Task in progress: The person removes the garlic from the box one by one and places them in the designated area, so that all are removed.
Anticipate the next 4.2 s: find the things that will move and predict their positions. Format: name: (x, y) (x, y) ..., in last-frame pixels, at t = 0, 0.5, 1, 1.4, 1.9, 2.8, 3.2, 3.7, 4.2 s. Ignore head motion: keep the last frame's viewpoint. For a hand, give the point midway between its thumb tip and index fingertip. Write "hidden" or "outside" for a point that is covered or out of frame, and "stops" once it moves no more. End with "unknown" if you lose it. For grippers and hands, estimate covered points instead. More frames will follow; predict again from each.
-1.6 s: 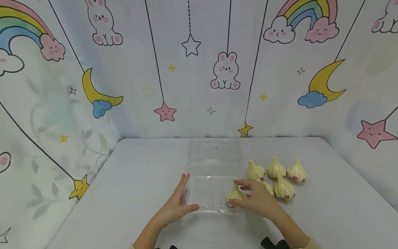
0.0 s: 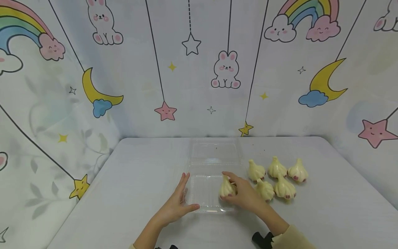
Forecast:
garlic bulb: (227, 188) (234, 181) (247, 178) (256, 177) (269, 178) (294, 177) (305, 177) (307, 181) (305, 184)
right hand: (223, 186) (232, 177) (245, 174) (255, 173) (269, 173) (294, 172) (306, 173) (307, 178) (306, 182)

